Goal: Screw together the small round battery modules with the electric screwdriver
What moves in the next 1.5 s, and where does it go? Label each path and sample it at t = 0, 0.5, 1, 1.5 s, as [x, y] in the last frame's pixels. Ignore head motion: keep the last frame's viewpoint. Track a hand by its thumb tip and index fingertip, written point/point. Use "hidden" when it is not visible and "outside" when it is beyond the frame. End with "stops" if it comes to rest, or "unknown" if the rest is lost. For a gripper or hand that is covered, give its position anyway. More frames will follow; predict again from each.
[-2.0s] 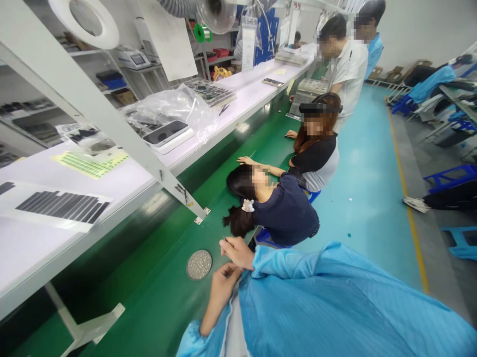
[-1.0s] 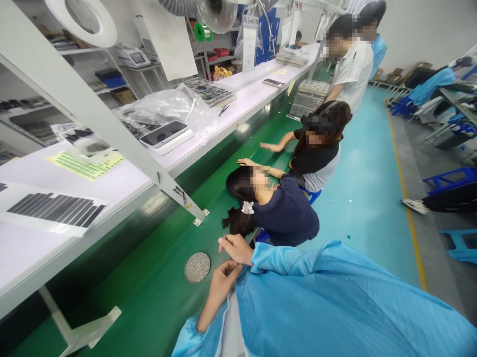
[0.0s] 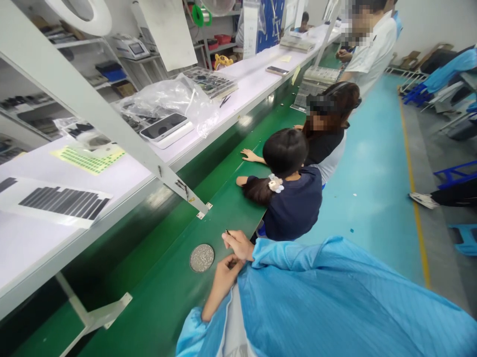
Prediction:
thin black pen-like tool: [228, 233] [233, 237] [231, 243] [232, 251]
left hand: [246, 260]/[246, 260] [249, 264]/[249, 262] [248, 268]/[247, 267] [247, 276]/[248, 275]
right hand: [224, 234]/[228, 248] [228, 237]/[231, 251] [223, 245]/[226, 255] [223, 252]/[225, 262]

